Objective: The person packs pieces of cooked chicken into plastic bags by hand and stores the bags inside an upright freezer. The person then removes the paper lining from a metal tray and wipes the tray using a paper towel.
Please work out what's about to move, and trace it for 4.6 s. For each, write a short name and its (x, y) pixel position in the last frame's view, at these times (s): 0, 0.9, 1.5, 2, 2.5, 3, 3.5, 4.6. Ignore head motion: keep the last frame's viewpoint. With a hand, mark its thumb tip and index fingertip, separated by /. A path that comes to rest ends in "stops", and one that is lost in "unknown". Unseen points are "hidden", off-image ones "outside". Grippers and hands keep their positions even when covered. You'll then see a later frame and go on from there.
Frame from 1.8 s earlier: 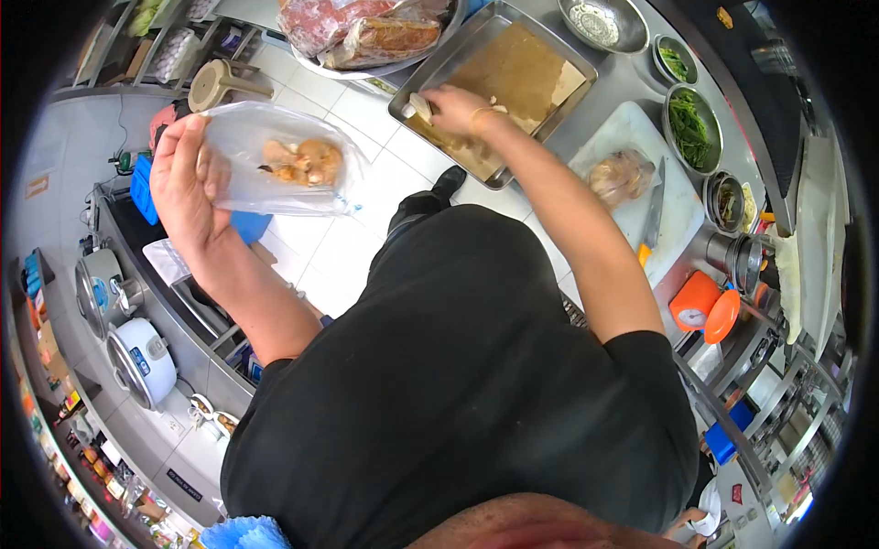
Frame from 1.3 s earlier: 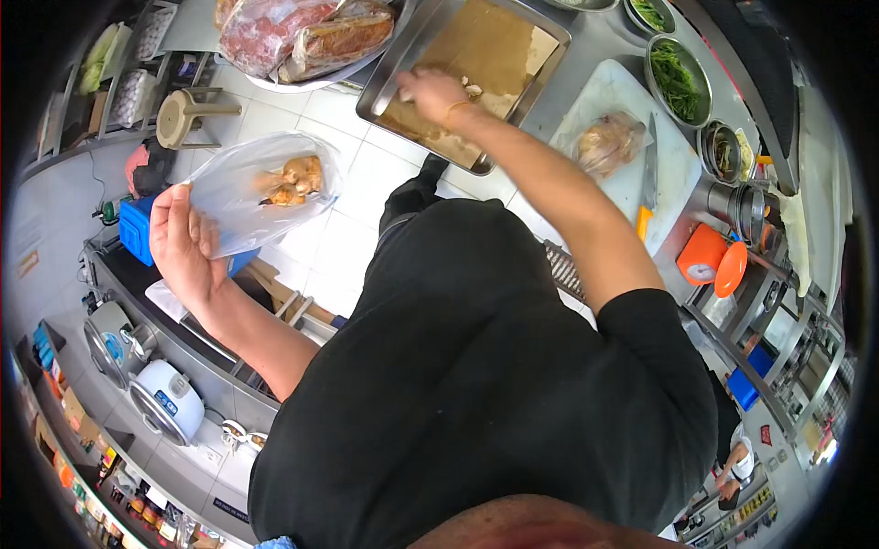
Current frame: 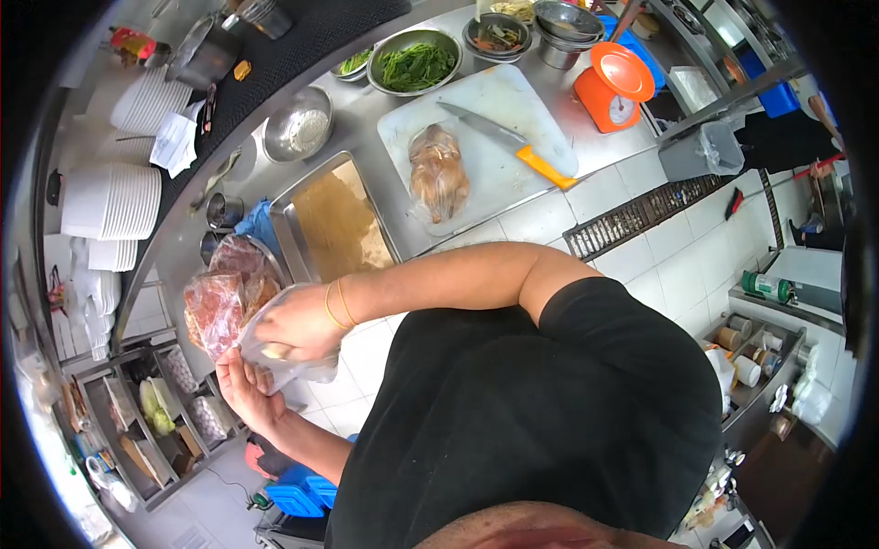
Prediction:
clear plastic bag of small chicken pieces: (291, 350) (307, 355) (328, 306) (328, 332) (333, 336) (320, 355) (304, 350) (559, 290)
white dish of pale chopped food: (511, 8) hidden hidden hidden hidden hidden (491, 55) (674, 479)
left hand: (230, 352)/(233, 358) (230, 384)/(234, 387) (244, 342)/(249, 350) (251, 371)/(256, 376) (259, 382)/(263, 387) (254, 399)/(261, 400) (243, 370)/(248, 376) (529, 269)/(533, 245)
right hand: (293, 351)/(283, 338) (521, 22)/(529, 41) (514, 18)/(496, 31) (511, 2)/(496, 11) outside/(492, 3) outside (498, 74)/(487, 74) (664, 480)/(667, 475)

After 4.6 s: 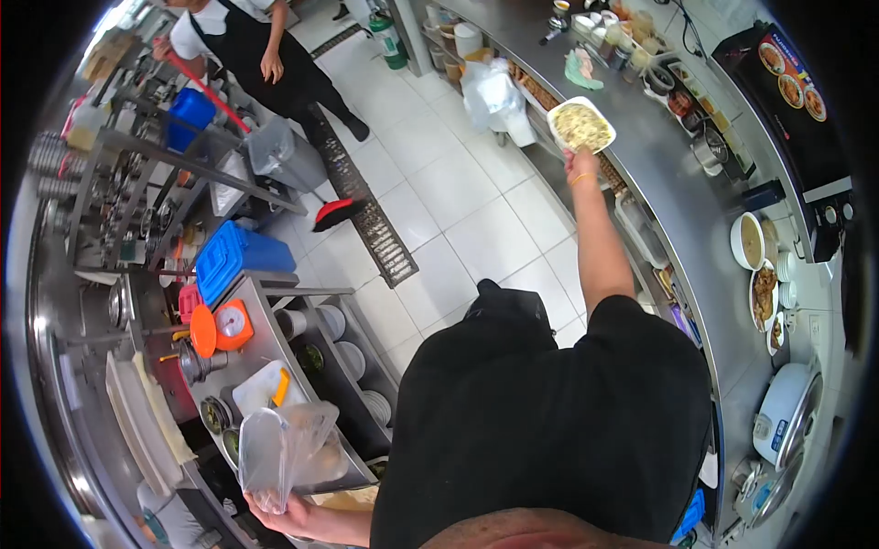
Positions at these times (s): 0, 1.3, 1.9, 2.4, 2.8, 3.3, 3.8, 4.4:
clear plastic bag of small chicken pieces: (288, 450) (283, 447) (329, 463) (373, 537) (407, 532) (420, 495) hidden hidden
cooked chicken wrapped in clear plastic: (298, 458) (298, 458) (298, 458) (298, 458) (295, 461) (307, 436) (392, 230) (400, 82)
white dish of pale chopped food: (581, 126) (628, 101) stops
left hand: (250, 498)/(248, 489) (216, 446)/(207, 438) (303, 432)/(286, 425) (353, 542)/(358, 532) (392, 535)/(398, 526) (398, 508)/(412, 500) (414, 393)/(427, 402) (351, 249)/(353, 269)
right hand: (582, 146)/(576, 142) (247, 420)/(247, 414) (297, 502)/(293, 496) (297, 462)/(294, 439) (301, 475)/(269, 452) (287, 444)/(295, 446) (375, 213)/(374, 231) (401, 59)/(387, 63)

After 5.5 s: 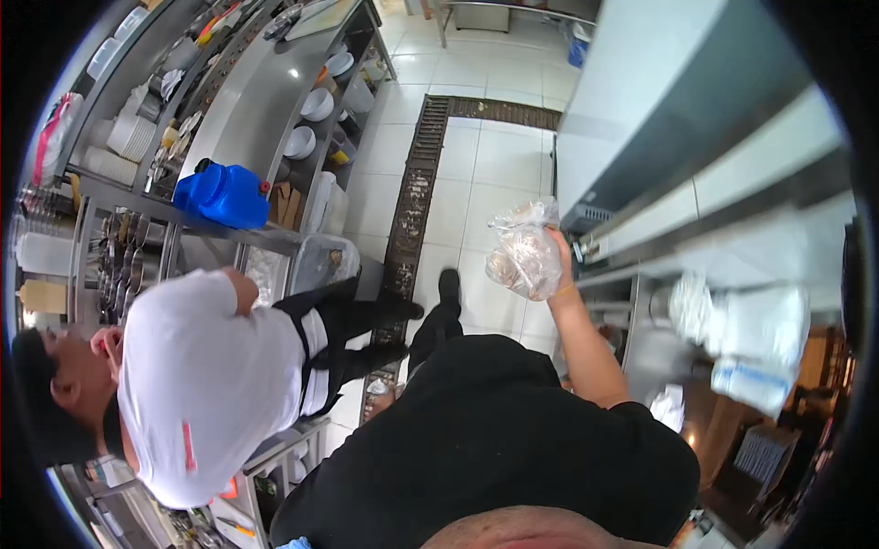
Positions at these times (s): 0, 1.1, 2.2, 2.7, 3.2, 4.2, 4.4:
clear plastic bag of small chicken pieces: (378, 390) (392, 108) (520, 6) (634, 22) (649, 28) (683, 42) (688, 46)
cooked chicken wrapped in clear plastic: (526, 253) (540, 11) (631, 11) (650, 15) (683, 37) (685, 43) (685, 44)
upright freezer door: hidden hidden (711, 17) (711, 17) (711, 17) (742, 43) (737, 30)
left hand: (392, 378)/(383, 393) (410, 100)/(399, 120) outside/(518, 6) (638, 22)/(636, 31) (693, 44)/(695, 51) stops
right hand: (551, 229)/(530, 223) (556, 8)/(546, 5) (641, 11)/(638, 10) (657, 13)/(661, 21) (684, 24)/(699, 43) (764, 53)/(766, 55) (754, 40)/(756, 43)

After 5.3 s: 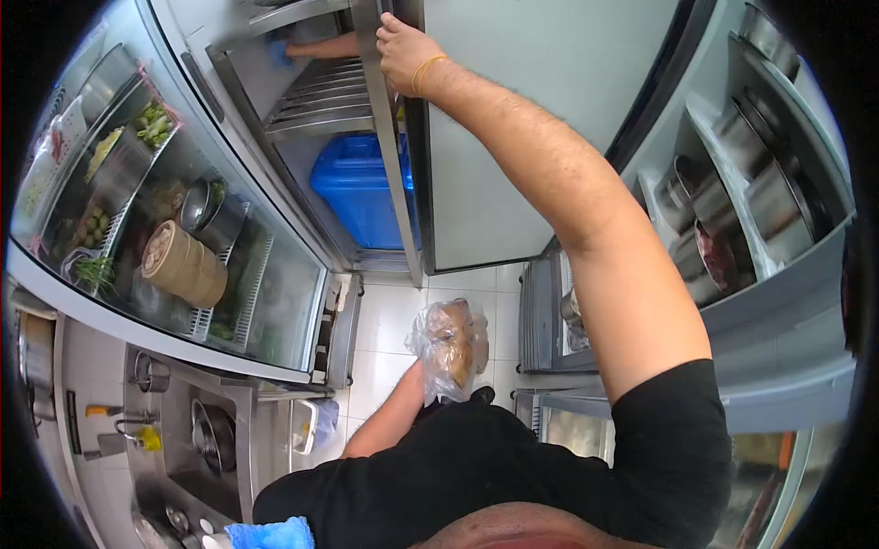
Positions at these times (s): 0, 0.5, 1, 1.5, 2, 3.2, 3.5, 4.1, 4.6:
clear plastic bag of small chicken pieces: (477, 350) (523, 313) (552, 251) (581, 176) (495, 266) (467, 277) (472, 271) (483, 270) (560, 261)
cooked chicken wrapped in clear plastic: (446, 346) (496, 291) (590, 220) (647, 196) (612, 206) (571, 291) (584, 260) (589, 253) (593, 247)
upright freezer door: (529, 117) (491, 72) (467, 139) stops
left hand: (459, 315)/(468, 322) (522, 270)/(534, 278) (591, 223)/(606, 238) (574, 152)/(596, 168) (495, 237)/(503, 249) (461, 260)/(464, 268) (460, 257)/(462, 265) (477, 258)/(473, 269) (555, 253)/(559, 264)
right hand: (396, 74)/(400, 62) (421, 118)/(422, 110) (559, 245)/(625, 244) (654, 237)/(653, 214) (627, 247)/(615, 228) (571, 296)/(575, 297) (588, 259)/(594, 270) (590, 239)/(601, 248) (564, 289)/(542, 276)

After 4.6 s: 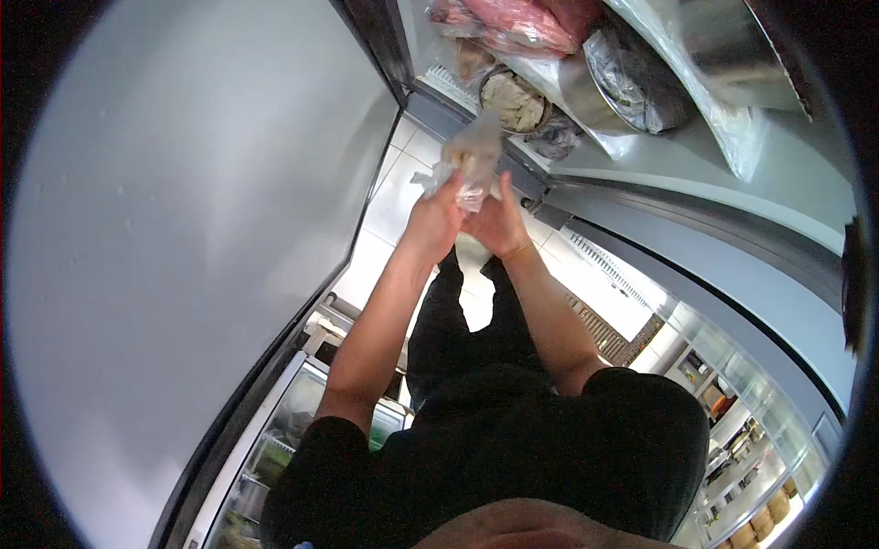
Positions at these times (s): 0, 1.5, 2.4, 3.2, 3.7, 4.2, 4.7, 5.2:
clear plastic bag of small chicken pieces: (470, 162) (485, 84) hidden hidden hidden hidden hidden hidden
upright freezer door: (192, 226) (192, 226) (133, 170) hidden hidden hidden hidden hidden
left hand: (456, 172)/(473, 164) (461, 154)/(459, 153) (420, 315)/(383, 301) (700, 402)/(691, 379) (770, 459)/(779, 438) (803, 426)/(811, 410) (828, 370)/(833, 354) unknown
right hand: (509, 173)/(460, 177) (536, 115)/(521, 108) (600, 351)/(599, 347) (671, 442)/(669, 435) (760, 467)/(770, 459) (790, 435)/(799, 428) (817, 377)/(826, 364) (843, 316)/(848, 308)

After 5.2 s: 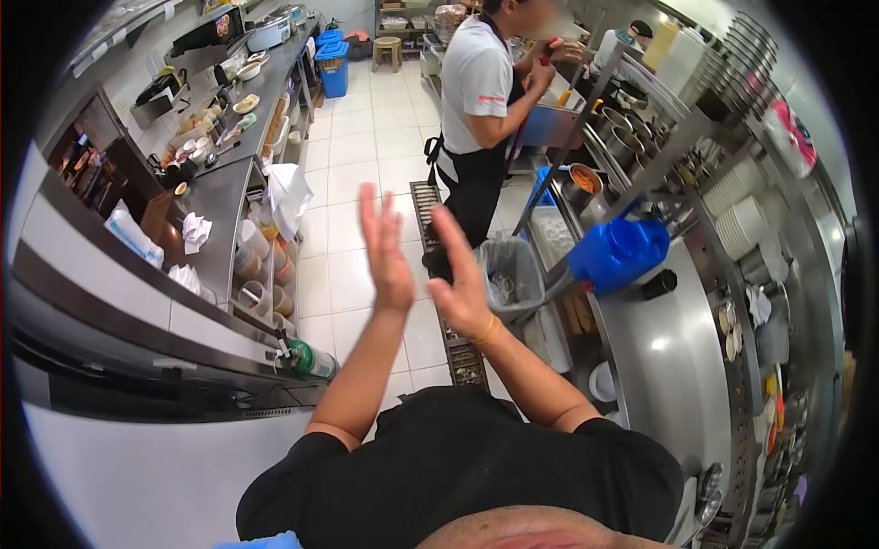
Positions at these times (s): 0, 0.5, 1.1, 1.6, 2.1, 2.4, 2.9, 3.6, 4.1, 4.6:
left hand: (381, 223)/(366, 187) (366, 101)/(355, 92) (332, 71)/(322, 69) (323, 50)/(317, 51) (344, 55)/(345, 58) (333, 127)/(330, 135) (338, 121)/(333, 126) (372, 83)/(369, 88) (396, 84)/(391, 87) (458, 42)/(460, 46)
right hand: (428, 282)/(445, 215) (420, 125)/(427, 98) (363, 72)/(366, 60) (319, 60)/(325, 49) (334, 64)/(340, 59) (413, 150)/(418, 155) (418, 116)/(421, 123) (416, 112)/(418, 117) (451, 107)/(452, 113) (519, 40)/(521, 47)

